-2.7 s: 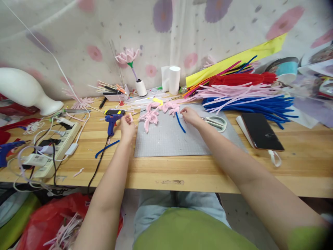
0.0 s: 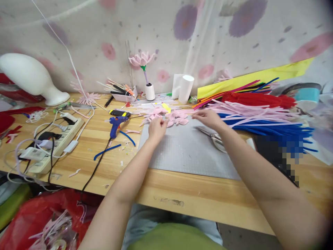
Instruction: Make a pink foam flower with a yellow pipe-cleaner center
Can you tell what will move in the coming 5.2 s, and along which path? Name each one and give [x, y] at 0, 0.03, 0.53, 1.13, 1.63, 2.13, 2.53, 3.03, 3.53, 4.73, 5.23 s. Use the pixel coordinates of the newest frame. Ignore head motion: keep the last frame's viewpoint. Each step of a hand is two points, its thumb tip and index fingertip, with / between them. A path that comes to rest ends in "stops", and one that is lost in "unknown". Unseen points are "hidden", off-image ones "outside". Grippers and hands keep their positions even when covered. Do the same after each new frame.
yellow pipe cleaner: hidden hidden hidden hidden hidden hidden [194, 108] [165, 121] [179, 133] [189, 147] [204, 134]
left hand: [167, 120]/[165, 126] [169, 119]/[166, 125] [185, 118]/[187, 114] [200, 109]/[201, 108] [202, 108]/[202, 108] [204, 110]/[204, 112] [184, 112]/[185, 113] [140, 129]/[138, 130] [157, 138]/[155, 139] [158, 129]/[158, 131] [165, 141]/[162, 142]
right hand: [193, 116]/[192, 118] [198, 112]/[196, 114] [205, 111]/[203, 110] [207, 104]/[203, 101] [208, 109]/[205, 109] [208, 111]/[205, 110] [208, 110]/[204, 109] [187, 114]/[185, 107] [166, 133]/[166, 133] [164, 138]/[165, 141] [176, 139]/[175, 140]

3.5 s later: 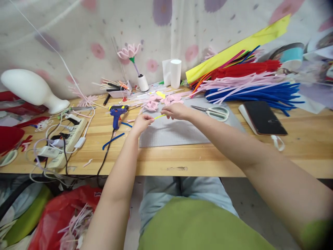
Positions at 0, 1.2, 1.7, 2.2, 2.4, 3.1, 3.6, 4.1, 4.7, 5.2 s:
yellow pipe cleaner: [174, 112] [187, 124] [197, 107] [195, 107] [195, 113] [197, 112] [197, 107] [183, 124] [170, 143] [181, 132]
left hand: [155, 120]/[154, 121] [155, 114]/[155, 115] [162, 121]/[161, 123] [164, 119]/[163, 120] [160, 114]/[160, 114] [162, 115]/[163, 118] [167, 119]/[165, 120] [163, 114]/[162, 117] [151, 113]/[152, 115] [154, 111]/[153, 113]
right hand: [162, 114]/[163, 116] [162, 119]/[163, 123] [172, 118]/[172, 120] [172, 115]/[172, 118] [169, 116]/[169, 119] [175, 120]/[175, 123] [173, 119]/[173, 121] [164, 123]/[165, 125] [172, 129]/[170, 130] [175, 128]/[173, 130]

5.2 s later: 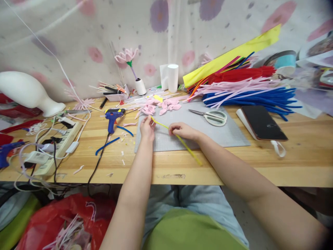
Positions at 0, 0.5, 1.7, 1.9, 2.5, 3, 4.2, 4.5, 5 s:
yellow pipe cleaner: [178, 137] [172, 105] [208, 125] [210, 109] [206, 106] [198, 125] [176, 122] [184, 129] [172, 123]
left hand: [151, 115]/[149, 117] [171, 123]/[170, 124] [164, 119]/[164, 122] [166, 116]/[166, 121] [172, 121]/[172, 125] [160, 116]/[161, 122] [147, 116]/[149, 120] [150, 116]/[152, 119] [144, 116]/[146, 119]
right hand: [172, 133]/[170, 134] [176, 119]/[173, 115] [165, 122]/[167, 124] [170, 117]/[172, 120] [172, 120]/[175, 121] [164, 126]/[165, 128] [184, 123]/[178, 120] [181, 117]/[180, 118] [174, 129]/[179, 131]

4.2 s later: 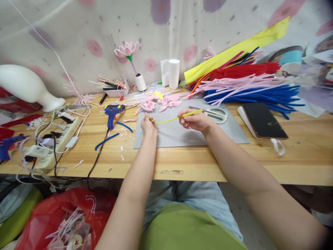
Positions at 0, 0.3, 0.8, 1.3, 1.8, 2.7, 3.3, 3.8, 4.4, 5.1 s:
yellow pipe cleaner: [176, 119] [184, 126] [172, 120] [172, 108] [178, 130] [186, 100] [176, 111] [189, 118] [185, 120] [179, 111]
left hand: [147, 112]/[148, 116] [150, 112]/[151, 116] [144, 112]/[146, 115] [151, 110]/[154, 115] [169, 112]/[166, 117] [179, 123]/[175, 127] [176, 122]/[171, 127] [174, 121]/[172, 122] [175, 125]/[172, 127] [165, 118]/[164, 120]
right hand: [183, 119]/[178, 117] [181, 113]/[180, 115] [174, 126]/[179, 127] [166, 117]/[169, 118] [171, 115]/[171, 112] [198, 69]/[200, 74] [174, 109]/[173, 109] [169, 118]/[171, 119] [166, 118]/[167, 119] [166, 111]/[169, 112]

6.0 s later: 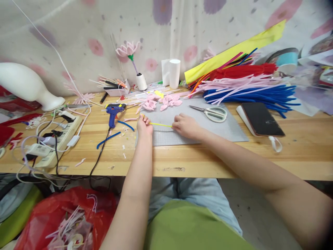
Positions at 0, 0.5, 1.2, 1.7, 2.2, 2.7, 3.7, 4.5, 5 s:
yellow pipe cleaner: [165, 126] [167, 105] [158, 117] [163, 118] [171, 112] [166, 116] [172, 122] [188, 98] [178, 104]
left hand: [142, 114]/[143, 115] [150, 112]/[151, 114] [135, 115]/[136, 115] [139, 115]/[140, 111] [154, 108]/[157, 108] [151, 107]/[153, 112] [168, 112]/[168, 113] [178, 120]/[178, 122] [177, 121]/[176, 125]
right hand: [172, 127]/[175, 129] [168, 121]/[170, 121] [174, 121]/[174, 121] [178, 123]/[179, 125] [163, 116]/[167, 116] [162, 124]/[163, 118] [168, 120]/[168, 113] [198, 78]/[195, 83] [210, 76]/[210, 79]

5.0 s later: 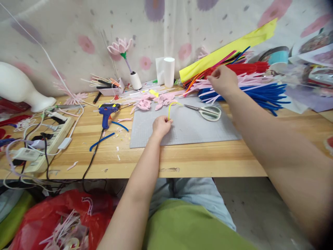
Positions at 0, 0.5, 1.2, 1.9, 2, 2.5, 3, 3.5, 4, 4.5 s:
yellow pipe cleaner: [172, 103] [170, 115] [171, 112] [165, 125] [160, 124] [164, 108] [166, 109] [164, 116] [164, 108] [168, 104]
left hand: [172, 121]/[170, 124] [172, 121]/[170, 123] [167, 115]/[165, 117] [154, 112]/[154, 113] [150, 112]/[151, 113] [148, 110]/[149, 111] [156, 109]/[156, 111] [166, 117]/[166, 117] [169, 116]/[169, 116] [172, 118]/[172, 119]
right hand: [203, 75]/[203, 78] [169, 114]/[169, 114] [170, 110]/[174, 112] [161, 125]/[161, 125] [162, 126]/[163, 126] [169, 115]/[167, 118] [160, 125]/[161, 117] [164, 118]/[161, 120] [168, 94]/[168, 96] [176, 90]/[176, 92]

